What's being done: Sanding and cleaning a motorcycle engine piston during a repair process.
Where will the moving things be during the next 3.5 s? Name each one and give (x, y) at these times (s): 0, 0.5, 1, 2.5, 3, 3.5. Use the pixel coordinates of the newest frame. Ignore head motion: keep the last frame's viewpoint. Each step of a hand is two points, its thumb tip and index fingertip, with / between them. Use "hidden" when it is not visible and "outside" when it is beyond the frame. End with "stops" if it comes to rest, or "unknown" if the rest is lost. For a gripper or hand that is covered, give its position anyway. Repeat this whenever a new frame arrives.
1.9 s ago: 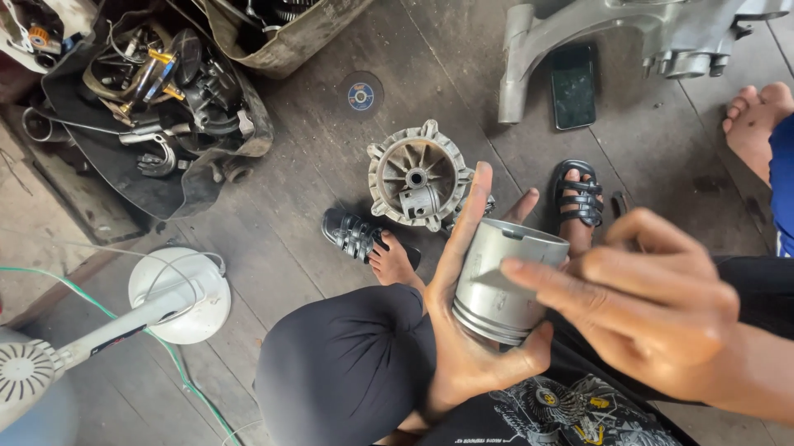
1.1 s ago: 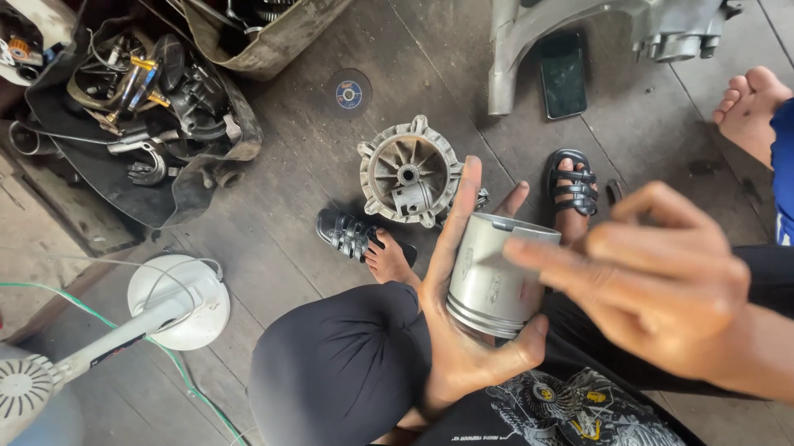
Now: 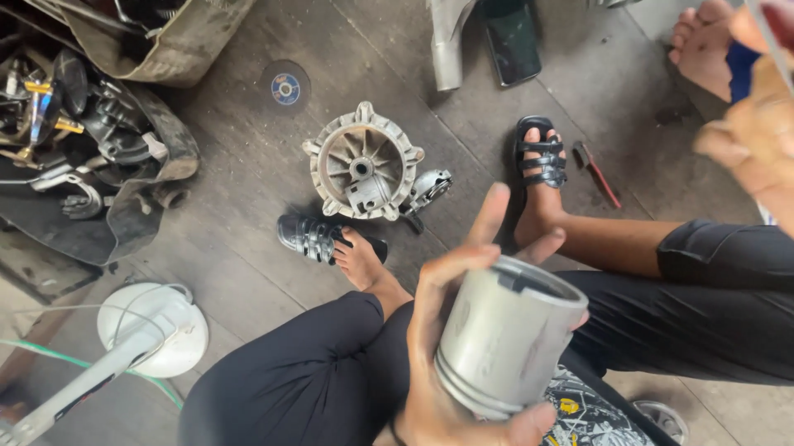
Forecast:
silver engine piston: (509, 338) (549, 383) (520, 376) hidden (422, 292) (428, 306)
left hand: (552, 400)/(498, 251) (524, 413)/(542, 328) (541, 389)/(503, 315) unknown
right hand: (786, 103)/(735, 30) (652, 207)/(600, 184) (628, 292)/(602, 251) outside unknown

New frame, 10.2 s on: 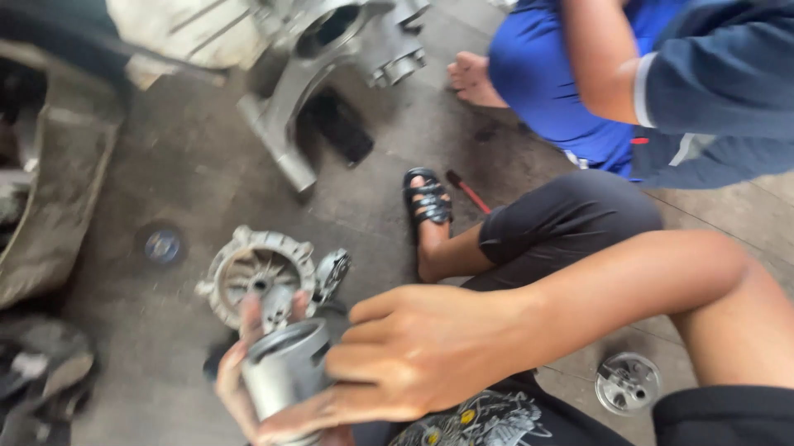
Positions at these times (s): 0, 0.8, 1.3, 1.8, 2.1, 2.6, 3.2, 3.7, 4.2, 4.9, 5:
silver engine piston: (289, 378) (309, 371) (305, 381) (303, 378) (302, 377) (295, 375) (299, 378) (299, 377) (300, 371) (298, 373) (302, 377)
small grey sandpaper piece: hidden (345, 355) (337, 324) (332, 322) (326, 327) (323, 327) (324, 357) (324, 347) (318, 343) (319, 343) (329, 333)
left hand: (259, 370)/(249, 358) (360, 393)/(274, 317) (355, 405)/(274, 322) (349, 398)/(275, 321) (350, 396)/(270, 323) (344, 396)/(266, 323) (344, 401)/(265, 325) (343, 396)/(261, 325) (345, 389)/(262, 321) (344, 392)/(261, 325) (351, 394)/(266, 327)
right hand: (349, 396)/(309, 400) (377, 349)/(326, 344) (359, 344)/(320, 329) (370, 338)/(313, 323) (367, 342)/(316, 334) (356, 330)/(313, 327) (353, 362)/(310, 355) (356, 354)/(308, 346) (352, 352)/(307, 347) (361, 340)/(310, 334) (361, 329)/(316, 322)

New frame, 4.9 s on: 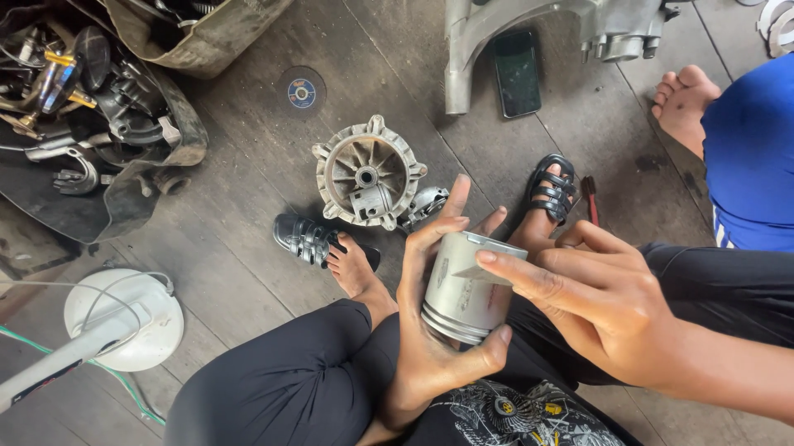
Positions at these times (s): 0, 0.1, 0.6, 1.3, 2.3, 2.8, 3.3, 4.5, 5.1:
silver engine piston: (471, 289) (473, 294) (483, 301) (483, 300) (476, 291) (472, 296) (460, 295) stops
small grey sandpaper piece: (481, 271) (499, 270) (567, 228) (515, 271) (493, 263) (480, 293) (491, 270) (517, 266) (502, 282)
left hand: (506, 333)/(462, 224) (510, 340)/(467, 228) (522, 343)/(479, 234) (518, 346)/(479, 234) (515, 339)/(474, 224) (510, 333)/(470, 229) (499, 326)/(448, 227) (501, 344)/(459, 228) (501, 343)/(458, 229)
right hand: (517, 295)/(486, 259) (529, 286)/(501, 253) (594, 249)/(574, 199) (551, 292)/(522, 250) (524, 294)/(493, 252) (514, 315)/(481, 280) (517, 292)/(495, 259) (548, 297)/(514, 252) (525, 302)/(501, 264)

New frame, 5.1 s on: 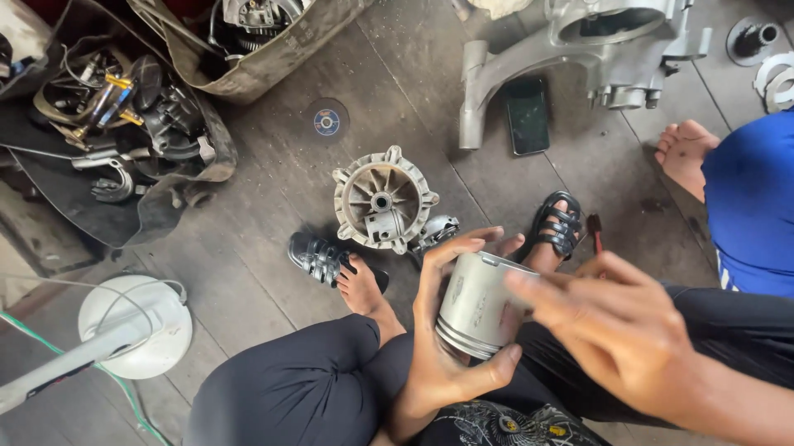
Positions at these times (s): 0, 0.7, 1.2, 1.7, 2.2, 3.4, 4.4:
silver engine piston: (484, 306) (485, 306) (492, 306) (490, 307) (484, 309) (418, 300) (413, 300)
small grey sandpaper piece: (519, 295) (619, 221) (568, 233) (526, 303) (515, 301) hidden hidden
left hand: (518, 350)/(481, 242) (515, 349)/(482, 243) (520, 353)/(487, 243) (519, 352)/(487, 243) (515, 355)/(482, 246) (413, 294)/(407, 254) (421, 326)/(407, 255)
right hand: (539, 316)/(518, 277) (628, 251)/(640, 187) (586, 266)/(579, 209) (538, 314)/(527, 282) (532, 319)/(513, 287) (515, 368)/(508, 357) (519, 338)/(491, 315)

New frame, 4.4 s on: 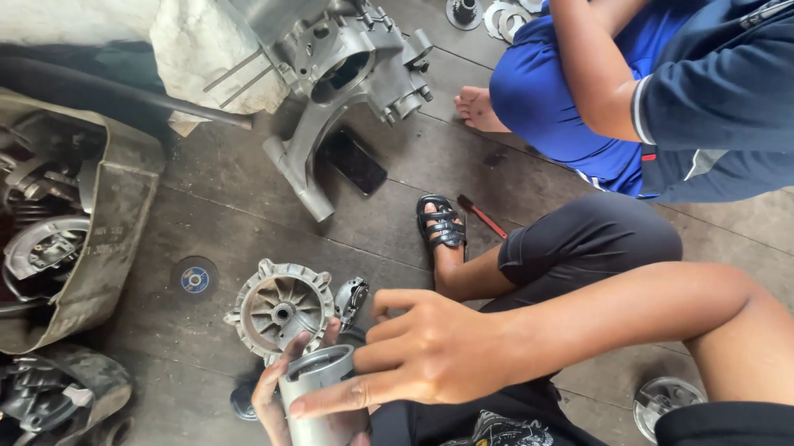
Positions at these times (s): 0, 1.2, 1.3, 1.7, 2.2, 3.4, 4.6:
left hand: (347, 411)/(293, 363) (313, 396)/(286, 364) (297, 384)/(285, 365) (275, 367)/(292, 340) (364, 428)/(288, 362) (342, 407)/(291, 373) (294, 389)/(286, 365)
right hand: (366, 392)/(314, 403) (379, 400)/(333, 409) (384, 410)/(353, 419) (376, 407)/(356, 414) (366, 388)/(308, 398) (366, 417)/(345, 423) (357, 401)/(319, 416)

